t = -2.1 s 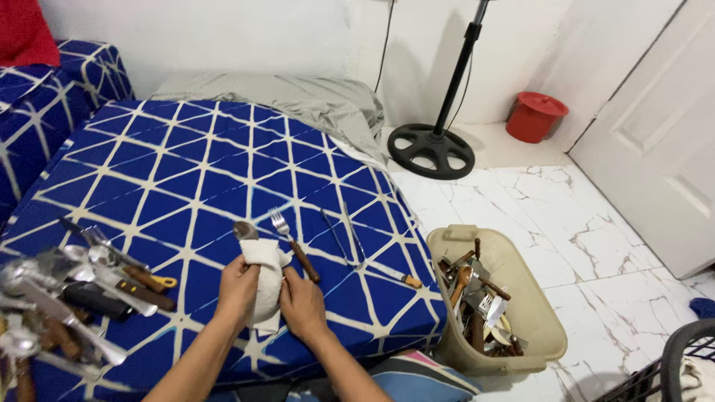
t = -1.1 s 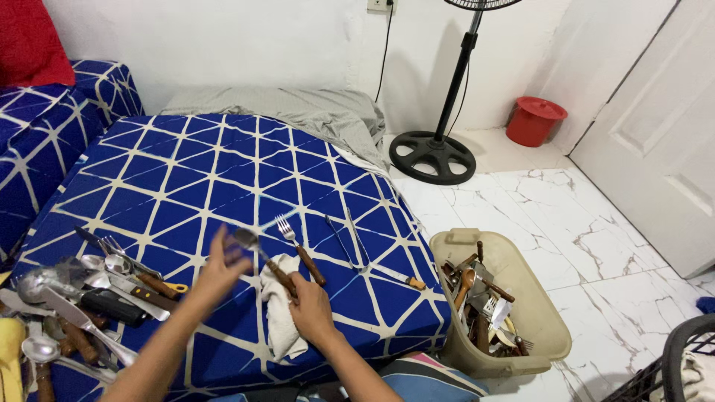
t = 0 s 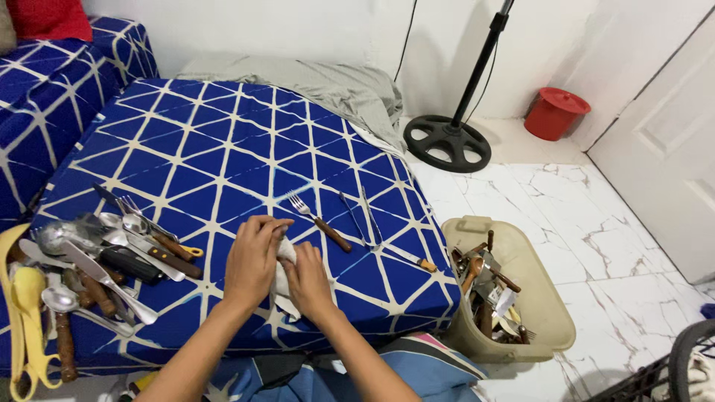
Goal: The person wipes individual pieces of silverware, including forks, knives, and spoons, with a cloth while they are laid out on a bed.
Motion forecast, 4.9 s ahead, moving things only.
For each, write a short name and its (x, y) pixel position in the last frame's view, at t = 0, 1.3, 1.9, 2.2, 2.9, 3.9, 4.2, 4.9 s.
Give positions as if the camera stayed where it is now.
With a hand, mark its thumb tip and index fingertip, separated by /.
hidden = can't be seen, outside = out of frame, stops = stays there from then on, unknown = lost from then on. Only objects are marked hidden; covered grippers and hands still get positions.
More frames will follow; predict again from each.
wooden-handled spoon: (279, 231) (284, 232) (282, 227) (281, 229) (279, 231) (266, 225) (271, 229) (272, 230)
left hand: (281, 230)/(290, 223) (284, 231)/(288, 227) (286, 229)/(290, 225) (281, 229)/(288, 223) (275, 229)/(281, 224) (268, 228)/(273, 223) (271, 230)/(279, 224) (275, 232)/(279, 226)
right hand: (283, 259)/(286, 250) (290, 235)/(291, 233) (295, 228)/(298, 226) (288, 240)/(293, 237) (282, 248)/(291, 245) (277, 231)/(283, 220) (279, 239)/(292, 233) (287, 234)/(292, 229)

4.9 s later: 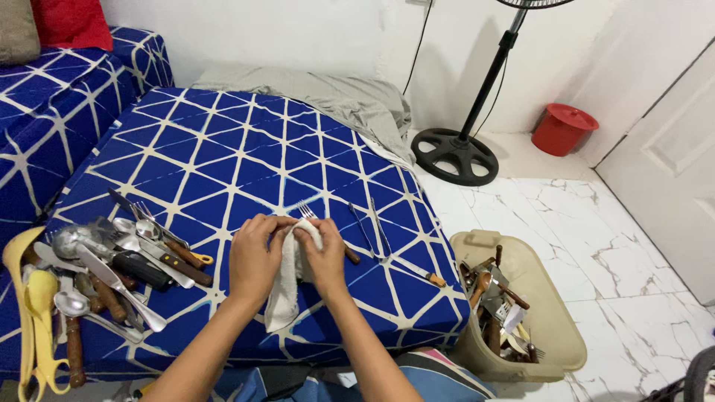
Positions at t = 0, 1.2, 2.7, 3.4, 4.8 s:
white cloth: (286, 277) (166, 284) (389, 226) (290, 257) (302, 284)
wooden-handled spoon: (286, 227) (109, 243) (136, 247) stops
wooden-handled fork: (344, 247) (344, 247) (313, 219) (270, 240) (275, 235)
left hand: (287, 229)/(291, 224) (121, 231)/(123, 240) (310, 245)/(308, 252) (272, 280)/(269, 277) (279, 270)/(276, 269)
right hand: (298, 232)/(302, 227) (192, 250)/(202, 245) (405, 205)/(406, 197) (275, 276)/(279, 258) (356, 241)/(374, 229)

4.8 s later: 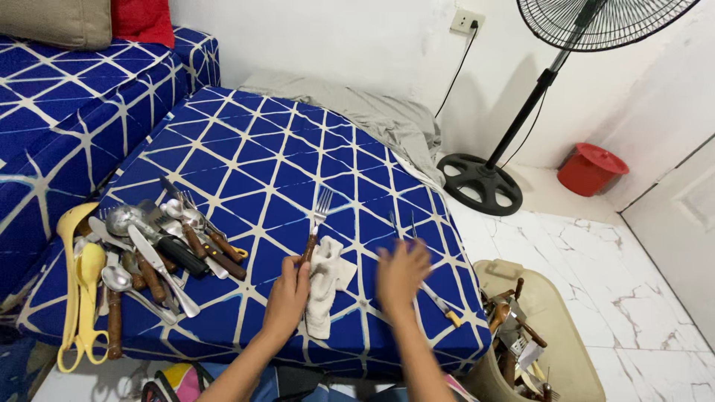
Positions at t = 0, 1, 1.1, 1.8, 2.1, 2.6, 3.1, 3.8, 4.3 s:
white cloth: (326, 285) (323, 246) (326, 249) (325, 258) (336, 241) (350, 241) (329, 237) (315, 259) (307, 261)
wooden-handled fork: (313, 234) (311, 266) (313, 270) (310, 278) (312, 272) (317, 238) (320, 250) (320, 241) (316, 235)
left hand: (307, 268)/(303, 267) (311, 282)/(306, 279) (311, 284)/(305, 280) (310, 291)/(305, 284) (308, 290)/(304, 283) (303, 272)/(300, 269) (307, 286)/(305, 282) (305, 290)/(306, 281) (304, 288)/(301, 269)
right hand: (381, 251)/(399, 242) (330, 230)/(334, 227) (332, 230)/(336, 227) (332, 239)/(340, 234) (346, 229)/(352, 226) (359, 233)/(356, 237) (332, 222)/(329, 225) (323, 234)/(320, 238) (316, 241)/(312, 246)

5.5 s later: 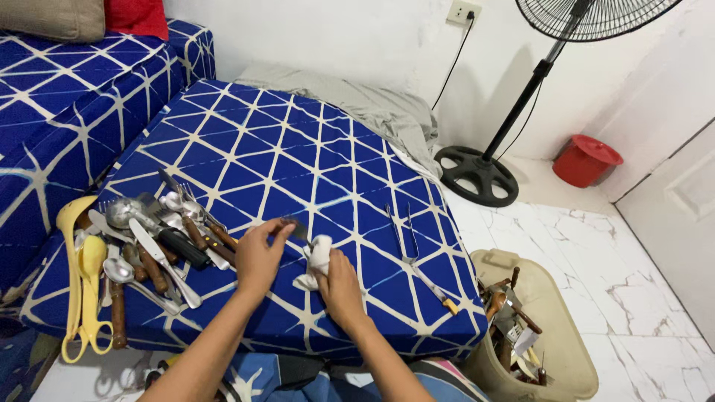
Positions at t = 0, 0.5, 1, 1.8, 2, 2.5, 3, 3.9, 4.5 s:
white cloth: (316, 262) (313, 278) (325, 259) (330, 265) (330, 265) (330, 265) (330, 265) (345, 249) (342, 240)
wooden-handled fork: (303, 237) (296, 245) (263, 230) (193, 277) stops
metal tongs: (402, 232) (402, 232) (402, 232) (402, 232) (402, 232) (402, 232) (402, 232) (355, 238) (351, 238)
left hand: (292, 226)/(287, 224) (288, 235)/(289, 237) (254, 218)/(258, 225) (148, 243)/(137, 227) (131, 307)/(117, 290) (223, 255)/(217, 237) (296, 246)/(293, 229) (317, 229)/(328, 230) (334, 232)/(326, 232)
right hand: (316, 270)/(324, 251) (315, 256)/(314, 274) (320, 246)/(336, 239) (655, 113)/(581, 34) outside/(642, 49) outside (525, 226)/(536, 139) (357, 258)/(350, 265) (350, 264)/(348, 268)

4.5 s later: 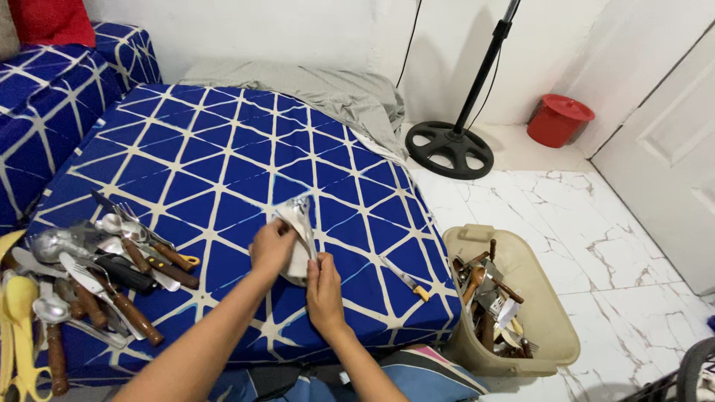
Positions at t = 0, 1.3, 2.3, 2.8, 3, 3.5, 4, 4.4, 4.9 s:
white cloth: (296, 237) (290, 244) (274, 228) (271, 232) (277, 244) (285, 237) (287, 227) (295, 234) (303, 247)
metal tongs: (307, 232) (311, 231) (291, 240) (293, 241) (320, 226) (300, 235) (307, 256) (309, 246) (305, 222)
left hand: (295, 227)/(289, 227) (299, 247)/(299, 244) (275, 212)/(274, 213) (259, 215)/(263, 216) (271, 238)/(278, 234) (287, 218)/(292, 216) (292, 212)/(290, 209) (288, 210)/(291, 217) (304, 242)/(309, 239)
right hand: (311, 260)/(312, 265) (314, 262)/(311, 267) (298, 269)/(299, 274) (302, 267)/(300, 274) (317, 258)/(314, 263) (308, 264)/(306, 267) (304, 267)/(306, 262) (300, 267)/(303, 265) (309, 270)/(306, 258)

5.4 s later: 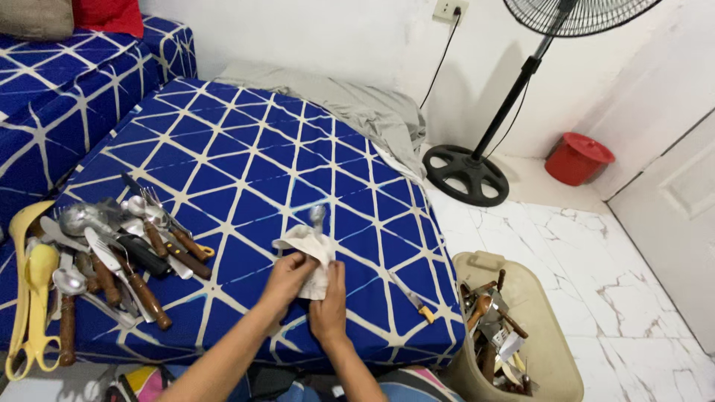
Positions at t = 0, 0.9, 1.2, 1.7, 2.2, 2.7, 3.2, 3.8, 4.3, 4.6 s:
white cloth: (312, 256) (310, 277) (296, 273) (319, 274) (315, 237) (305, 281) (268, 265) (285, 271) (303, 248) (280, 268)
metal tongs: (318, 229) (356, 206) (292, 214) (271, 238) (298, 223) (298, 250) (302, 246) (266, 252) (283, 208) (298, 216)
left hand: (313, 260)/(319, 261) (308, 289)/(312, 272) (302, 210)/(299, 205) (246, 201)/(270, 204) (313, 210)/(316, 202) (321, 233)/(314, 229) (324, 235)/(319, 229) (263, 201)/(272, 218) (301, 167)/(301, 196) (328, 188)/(325, 211)
right hand: (318, 272)/(320, 265) (344, 216)/(355, 213) (287, 238)/(310, 208) (333, 265)/(338, 260) (310, 242)/(315, 233) (306, 286)/(313, 268) (308, 279)/(311, 261) (289, 272)/(300, 264) (298, 242)/(298, 239) (296, 245)/(286, 250)

